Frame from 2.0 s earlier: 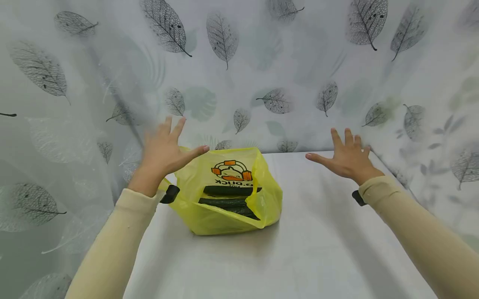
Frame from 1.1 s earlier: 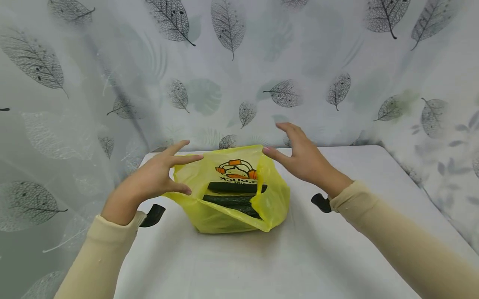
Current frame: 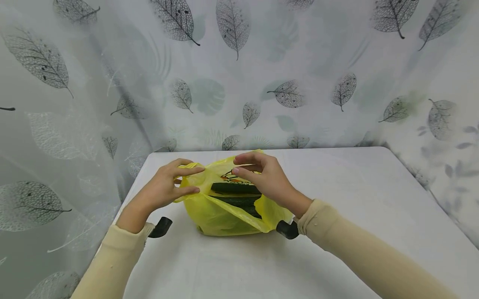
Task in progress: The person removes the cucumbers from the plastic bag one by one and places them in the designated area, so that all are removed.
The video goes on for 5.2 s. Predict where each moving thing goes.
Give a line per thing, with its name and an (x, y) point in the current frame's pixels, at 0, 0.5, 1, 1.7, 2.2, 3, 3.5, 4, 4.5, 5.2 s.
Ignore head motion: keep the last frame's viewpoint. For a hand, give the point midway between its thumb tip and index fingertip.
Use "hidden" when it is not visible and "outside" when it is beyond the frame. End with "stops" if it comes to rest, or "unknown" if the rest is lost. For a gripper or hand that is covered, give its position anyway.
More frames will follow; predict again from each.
left hand: (203, 180) (202, 182) (202, 188) (205, 190) (206, 190) (207, 190) (206, 190) (204, 188) (202, 187) (198, 186)
right hand: (236, 167) (232, 175) (227, 188) (232, 197) (233, 199) stops

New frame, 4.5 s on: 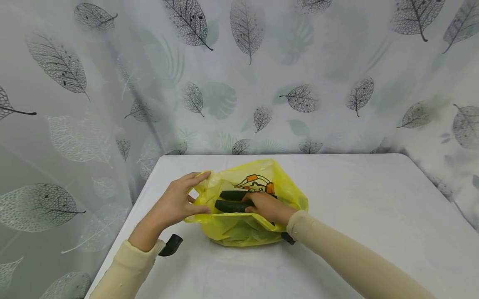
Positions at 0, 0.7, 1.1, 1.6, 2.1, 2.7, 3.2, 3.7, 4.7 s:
dark green cucumber: (239, 207) (242, 206) (243, 206) (245, 205) (244, 205) (247, 204) (251, 204) (254, 200) (304, 121)
right hand: (245, 207) (247, 205) (248, 206) (249, 207) (250, 207) (250, 206) (252, 207) (250, 200) (293, 126)

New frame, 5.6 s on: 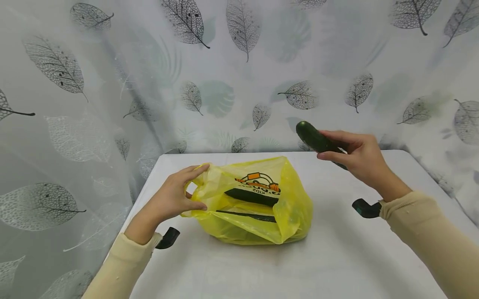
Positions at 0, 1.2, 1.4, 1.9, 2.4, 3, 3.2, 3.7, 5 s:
dark green cucumber: (325, 146) (366, 184) (368, 186) (371, 188) (371, 190) (372, 191) (372, 192) (373, 196) (373, 196)
right hand: (322, 146) (346, 184) (348, 186) (351, 188) (351, 190) (353, 191) (354, 192) (354, 191) (287, 160)

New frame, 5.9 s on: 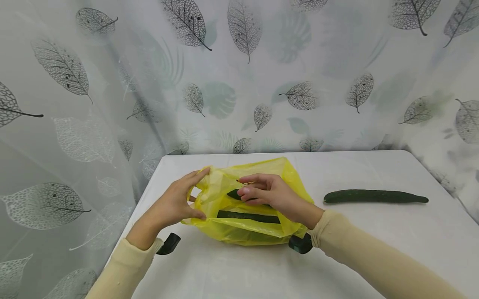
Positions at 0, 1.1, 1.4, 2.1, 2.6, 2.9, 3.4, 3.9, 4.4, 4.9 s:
dark green cucumber: (249, 217) (249, 217) (249, 217) (242, 216) (237, 213) (236, 212) (238, 206) (243, 198) (241, 173) (268, 160)
right hand: (244, 187) (246, 213) (247, 215) (248, 221) (248, 219) (248, 218) (251, 215) (253, 211) (257, 190) (275, 166)

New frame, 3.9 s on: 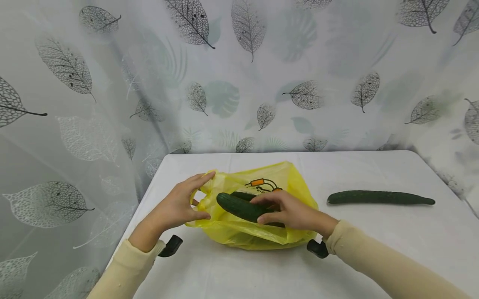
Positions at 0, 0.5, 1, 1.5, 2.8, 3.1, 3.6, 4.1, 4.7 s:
dark green cucumber: (252, 211) (258, 190) (277, 169) (310, 147) (351, 196) (357, 203) (377, 211) (382, 214) (381, 213)
right hand: (256, 212) (261, 191) (279, 167) (308, 144) (345, 197) (353, 204) (363, 213) (369, 216) (368, 214)

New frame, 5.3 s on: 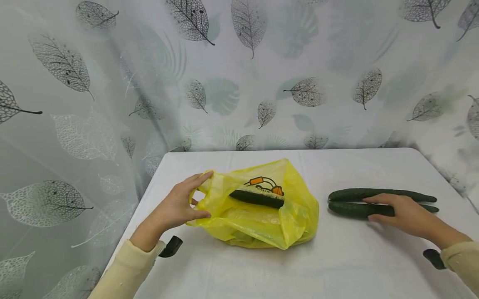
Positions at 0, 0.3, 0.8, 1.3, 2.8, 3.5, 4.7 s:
right hand: (368, 209) (359, 201) (317, 190) (271, 184) (244, 212) (249, 228) (250, 232)

